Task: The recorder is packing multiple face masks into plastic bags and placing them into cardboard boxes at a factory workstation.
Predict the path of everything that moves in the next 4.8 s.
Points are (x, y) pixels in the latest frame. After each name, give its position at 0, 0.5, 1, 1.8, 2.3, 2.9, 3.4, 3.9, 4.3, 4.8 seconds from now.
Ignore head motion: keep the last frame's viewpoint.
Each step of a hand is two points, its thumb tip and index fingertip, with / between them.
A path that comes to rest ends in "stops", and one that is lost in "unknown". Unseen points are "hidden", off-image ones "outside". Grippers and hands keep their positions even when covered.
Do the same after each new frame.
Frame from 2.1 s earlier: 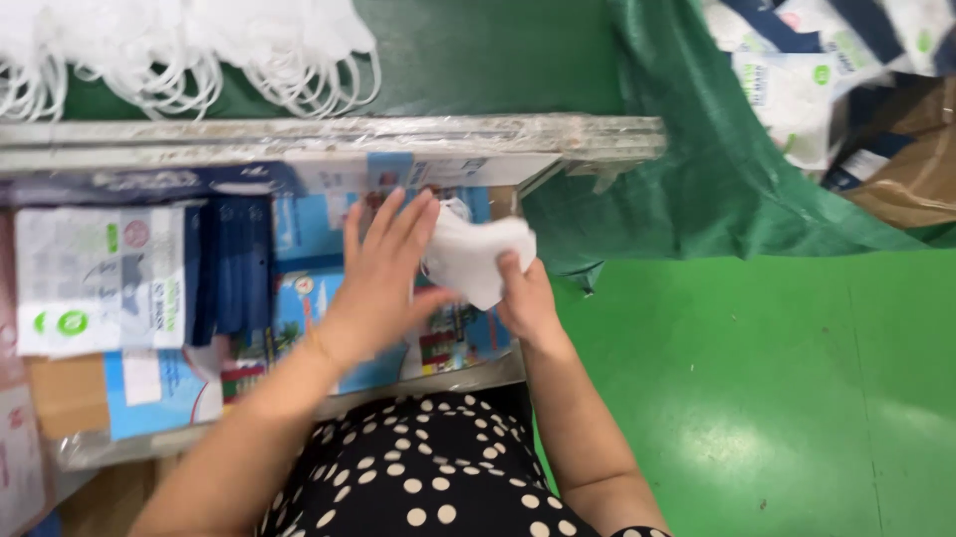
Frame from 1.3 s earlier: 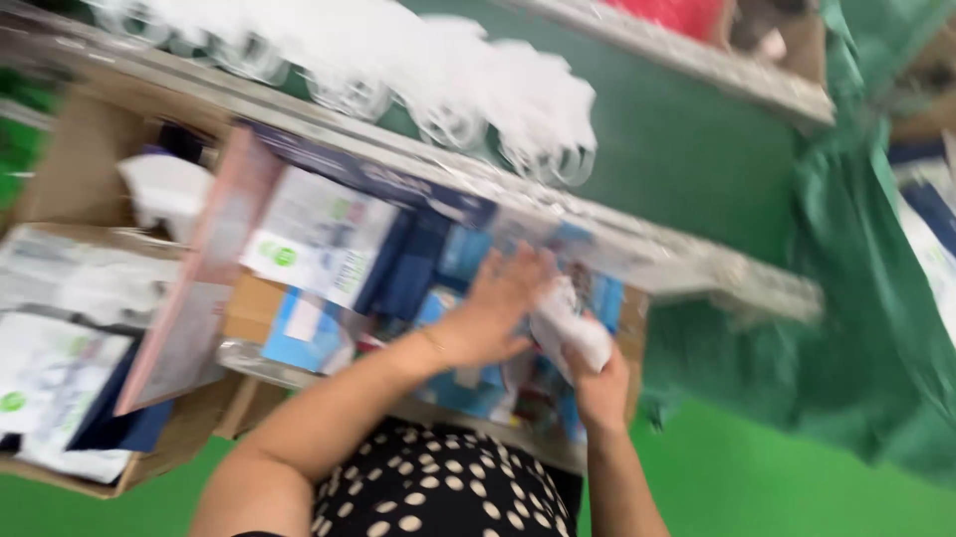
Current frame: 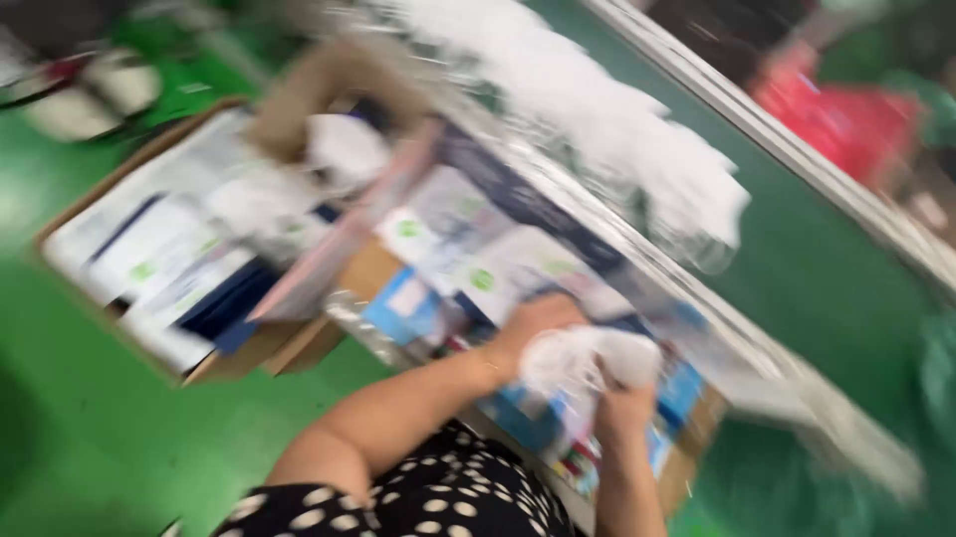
stack of white face masks: (595, 361) (629, 360) hidden hidden hidden hidden hidden hidden hidden hidden
white and navy mask bag: (538, 280) (557, 358) (585, 390) (635, 418) outside hidden hidden hidden hidden hidden
stack of white face masks: (702, 201) (702, 201) (702, 201) (702, 201) (744, 245) (590, 398) (577, 401) (599, 425) outside (534, 426)
white and navy mask bag: (441, 227) (441, 227) (441, 227) (441, 227) (441, 227) (441, 227) (441, 227) (441, 227) (433, 237) (503, 264)
left hand: (575, 354)/(577, 337) (580, 352)/(576, 327) (591, 352)/(588, 348) (665, 367)/(679, 354) (745, 262)/(769, 231) (552, 410)/(611, 351) (556, 408)/(619, 358) (534, 338)/(564, 316) (464, 272)/(468, 261) (521, 309)/(507, 306)
right hand: (596, 360)/(603, 350) (598, 387)/(592, 378) (584, 410)/(584, 397) (669, 446)/(660, 442) (714, 471)/(713, 443) (588, 420)/(622, 389) (563, 412)/(623, 374) (607, 445)/(606, 424) (645, 420)/(648, 422) (549, 433)/(554, 404)

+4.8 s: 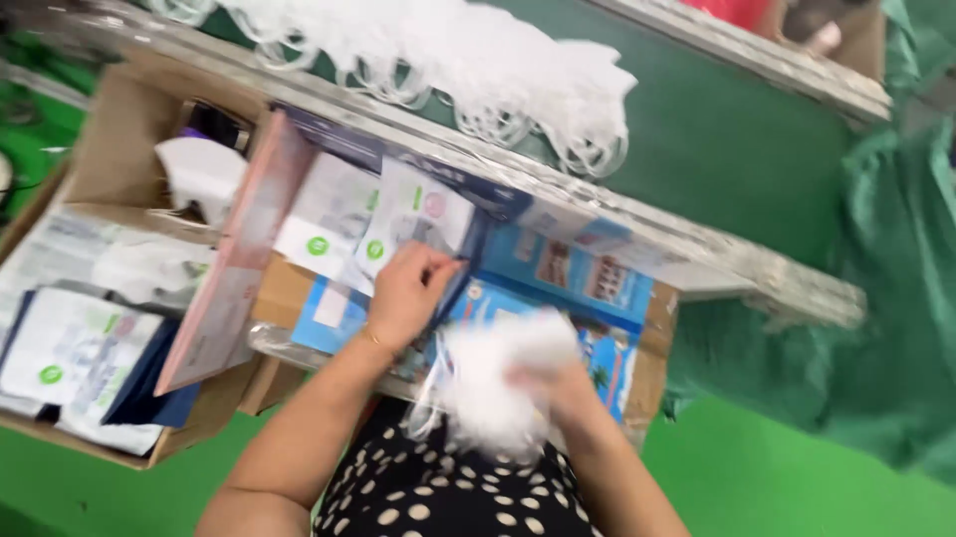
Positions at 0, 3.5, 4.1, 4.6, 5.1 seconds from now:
stack of white face masks: (583, 101) (583, 101) (583, 101) (715, 157) (557, 295)
left hand: (454, 266)/(440, 267) (165, 146)/(164, 118) (555, 162)/(575, 102) (677, 163)/(690, 147) (519, 313)/(545, 235)

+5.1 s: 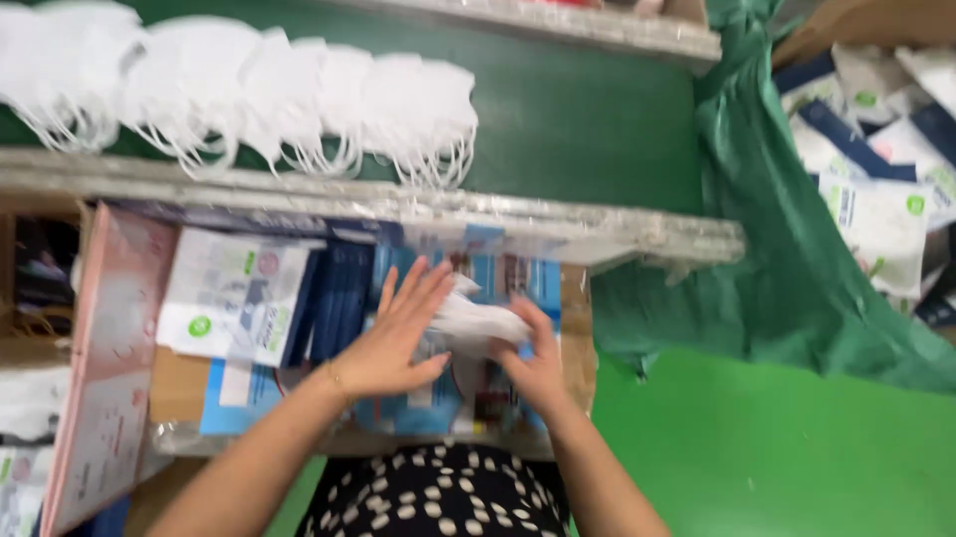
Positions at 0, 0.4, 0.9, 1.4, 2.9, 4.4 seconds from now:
stack of white face masks: (475, 321) (464, 339) (519, 301) (412, 344) hidden hidden
white and navy mask bag: (239, 295) (239, 295) (246, 290) (331, 295) (432, 385) hidden
stack of white face masks: (430, 112) (430, 112) (430, 112) (430, 112) (430, 112) (484, 336)
left hand: (441, 350)/(442, 269) (441, 361)/(457, 299) (314, 308)/(313, 292) (403, 345)/(392, 328) (437, 359)/(436, 351) (459, 350)/(468, 271)
right hand: (498, 344)/(517, 308) (457, 357)/(460, 322) (516, 319)/(521, 310) (422, 358)/(429, 316) (458, 357)/(453, 345) (483, 348)/(494, 314)

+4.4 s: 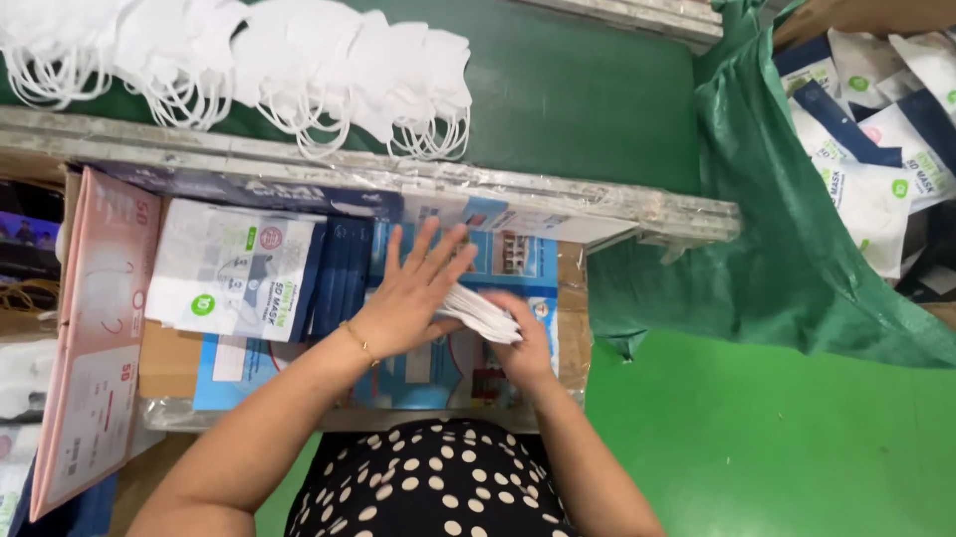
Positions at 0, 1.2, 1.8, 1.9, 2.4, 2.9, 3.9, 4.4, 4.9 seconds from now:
stack of white face masks: (478, 313) (490, 286) (470, 289) (455, 297) hidden hidden hidden hidden hidden
white and navy mask bag: (242, 272) (222, 266) (375, 273) (358, 294) (402, 369) (421, 371) hidden hidden hidden
stack of white face masks: (430, 82) (430, 82) (430, 82) (430, 82) (430, 82) (430, 82) (533, 267) (466, 308) (447, 291)
left hand: (453, 326)/(464, 246) (310, 280)/(303, 267) (421, 311)/(413, 308) (425, 309)/(419, 309) (440, 305)/(427, 303) (447, 320)/(436, 314) (497, 291)/(499, 230) (444, 324)/(460, 278) (432, 313)/(452, 268)
right hand: (477, 326)/(488, 291) (500, 301)/(505, 293) (454, 293)/(465, 283) (448, 305)/(453, 294) (456, 357)/(444, 349) (458, 324)/(451, 313) (541, 300)/(552, 260) (450, 344)/(483, 271) (440, 335)/(457, 287)

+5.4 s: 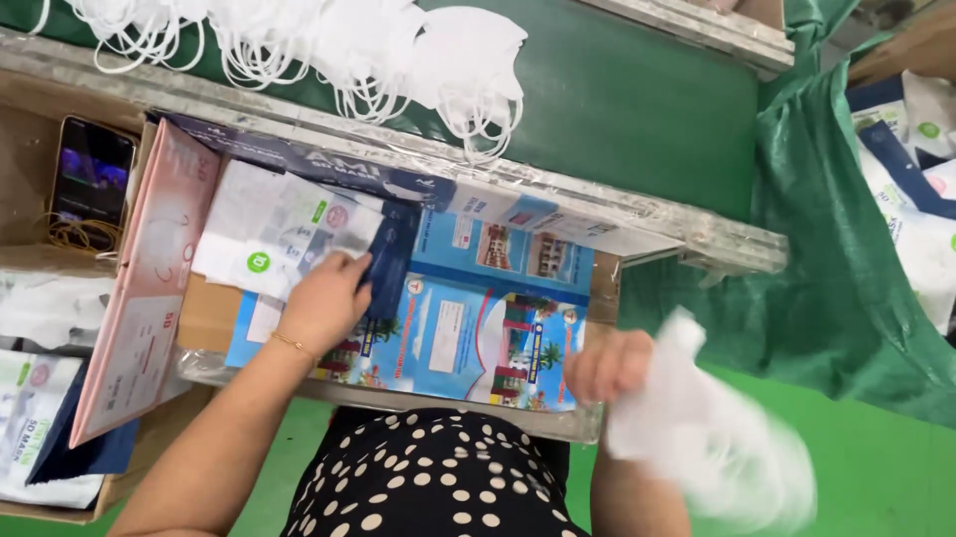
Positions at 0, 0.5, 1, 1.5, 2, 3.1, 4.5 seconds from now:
stack of white face masks: (702, 425) (480, 306) (498, 288) hidden hidden hidden hidden
white and navy mask bag: (314, 239) (325, 244) (397, 273) (450, 340) (483, 345) outside hidden
stack of white face masks: (471, 67) (471, 67) (471, 67) (471, 67) (471, 67) (527, 297) (502, 320)
left hand: (366, 281)/(370, 253) (386, 256)/(370, 261) (466, 303)/(454, 301) (477, 303)/(474, 294) (484, 320)/(481, 311) (477, 293)/(475, 199) (427, 301)/(457, 264)
right hand: (544, 316)/(541, 309) (505, 328)/(497, 305) (485, 295)/(495, 284) (487, 346)/(474, 330) (490, 323)/(488, 313) (519, 317)/(540, 277) (501, 335)/(498, 312)

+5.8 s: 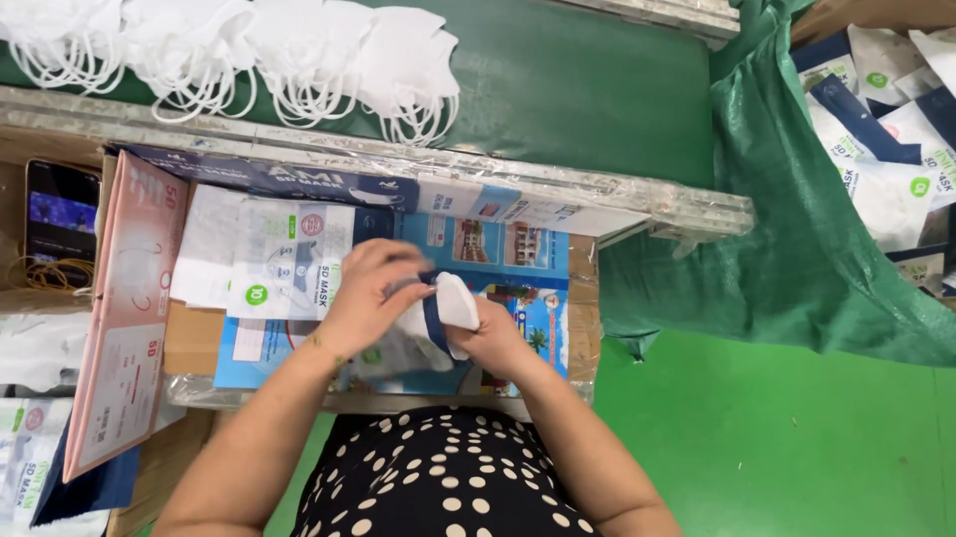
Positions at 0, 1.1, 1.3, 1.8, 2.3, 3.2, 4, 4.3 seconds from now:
white and navy mask bag: (400, 336) (473, 306) (914, 148) hidden hidden hidden hidden hidden
stack of white face masks: (409, 67) (409, 67) (425, 54) (552, 260) (470, 292) (512, 274) (458, 281) (454, 318)
white and navy mask bag: (296, 258) (296, 258) (296, 258) (296, 258) (296, 258) (289, 260) (388, 273) (433, 343)
left hand: (426, 295)/(421, 268) (439, 264)/(440, 251) (443, 136)/(425, 66) (500, 281)/(520, 231) (453, 314)/(473, 249) (369, 269)/(356, 259) (436, 297)/(423, 302) (440, 292)/(433, 284)
right hand: (447, 329)/(442, 319) (545, 298)/(541, 298) (748, 272)/(742, 236) (559, 293)/(617, 249) (457, 324)/(484, 255) (514, 288)/(509, 282) (450, 296)/(452, 279) (450, 336)/(444, 324)

